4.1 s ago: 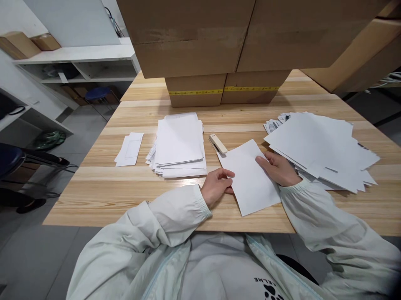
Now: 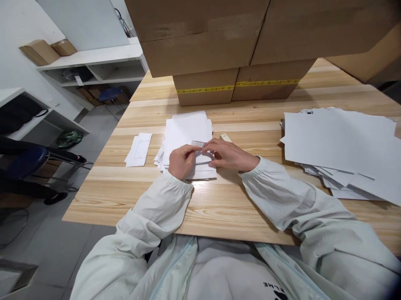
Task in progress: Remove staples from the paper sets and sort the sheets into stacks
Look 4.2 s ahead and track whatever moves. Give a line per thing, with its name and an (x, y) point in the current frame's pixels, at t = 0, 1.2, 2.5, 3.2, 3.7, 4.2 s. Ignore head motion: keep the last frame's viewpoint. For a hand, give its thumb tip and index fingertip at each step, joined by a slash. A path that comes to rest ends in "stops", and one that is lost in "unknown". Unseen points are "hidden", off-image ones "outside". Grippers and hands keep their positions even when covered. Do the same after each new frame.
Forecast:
white paper set: (188, 138) (187, 139) (229, 163) (235, 176) (253, 176) (250, 181)
left hand: (193, 152)/(201, 150) (195, 151)/(196, 153) (203, 151)/(216, 149) (206, 152)/(220, 154) (218, 172)/(225, 159) (231, 180)/(235, 167)
right hand: (211, 164)/(203, 156) (205, 142)/(206, 147) (315, 143)/(284, 158) (247, 169)/(258, 185) (250, 177)/(251, 173) (248, 178)/(248, 173)

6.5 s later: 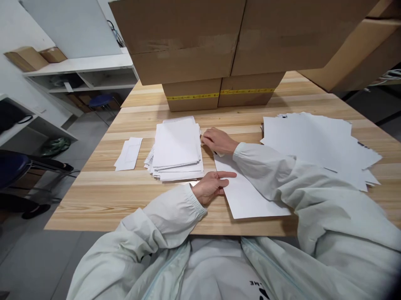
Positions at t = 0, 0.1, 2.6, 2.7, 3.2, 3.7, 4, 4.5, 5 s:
white paper set: (249, 193) (250, 193) (297, 141) stops
cream stapler: (214, 147) (214, 147) (206, 142) stops
left hand: (231, 184)/(238, 176) (231, 184)/(237, 176) (187, 163)/(189, 153) (187, 164)/(188, 151) (188, 164)/(188, 152) (185, 153)/(187, 153) (187, 151)/(188, 153) stops
right hand: (204, 138)/(205, 145) (203, 139)/(203, 147) (283, 133)/(265, 139) (232, 150)/(230, 149) (200, 160)/(198, 157) (194, 150)/(193, 148) (193, 150)/(192, 151) (186, 154)/(194, 152) (186, 153)/(193, 147)

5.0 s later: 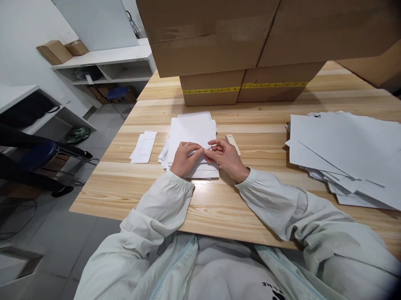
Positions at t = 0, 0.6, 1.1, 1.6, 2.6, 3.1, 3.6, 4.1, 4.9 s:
white paper set: (192, 137) (193, 137) (194, 139) (193, 137) (224, 101) (232, 165) (222, 161) (234, 164) (254, 172)
left hand: (203, 150)/(205, 153) (199, 150)/(200, 153) (186, 142)/(185, 145) (195, 147)/(196, 150) (163, 129)/(177, 128) (197, 148)/(209, 147) (201, 150)/(213, 148) (202, 149)/(214, 148) (224, 175)/(232, 167)
right hand: (203, 151)/(209, 145) (205, 151)/(209, 144) (208, 152)/(208, 150) (209, 147)/(205, 149) (236, 144)/(236, 137) (248, 177)/(246, 174) (329, 148)/(326, 158) (262, 166)/(262, 176) (256, 179)/(257, 174)

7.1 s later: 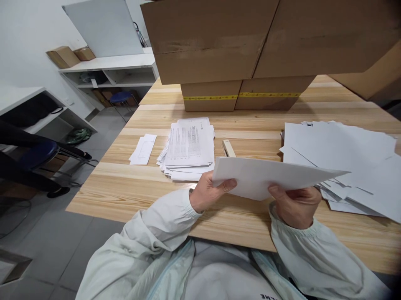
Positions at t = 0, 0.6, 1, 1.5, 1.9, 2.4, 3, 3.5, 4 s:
white paper set: (260, 177) (263, 180) (263, 176) (252, 168) (257, 170) (248, 184) (263, 214) (261, 199) (260, 199)
left hand: (238, 180)/(239, 180) (240, 182)/(240, 179) (240, 177)/(235, 165) (227, 165)/(228, 164) (224, 169)/(229, 169) (224, 168)/(226, 166) (248, 200)/(248, 199) (237, 189)/(241, 185) (235, 187)/(240, 183)
right hand: (263, 184)/(274, 182) (264, 184)/(273, 182) (262, 185)/(271, 181) (268, 178)/(273, 177) (265, 179)/(272, 175) (271, 174)/(269, 178) (277, 188)/(273, 190) (273, 178)/(272, 168) (271, 176)/(268, 168)

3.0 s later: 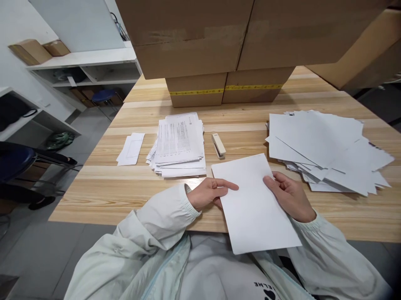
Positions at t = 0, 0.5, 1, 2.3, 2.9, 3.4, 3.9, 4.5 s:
white paper set: (252, 202) (250, 188) (249, 188) (243, 193) (245, 193) (339, 117) (304, 139) (304, 139)
left hand: (237, 189)/(238, 189) (227, 180)/(231, 176) (226, 179)/(230, 174) (225, 177)/(230, 171) (220, 183)/(227, 185) (195, 157)/(203, 158) (191, 158)/(192, 149) (190, 157)/(190, 147)
right hand: (263, 176)/(261, 179) (260, 167)/(260, 158) (259, 166)/(256, 159) (206, 133)/(207, 139) (274, 168)/(268, 163) (342, 128)/(321, 129) (279, 138)/(274, 133) (203, 157)/(201, 155)

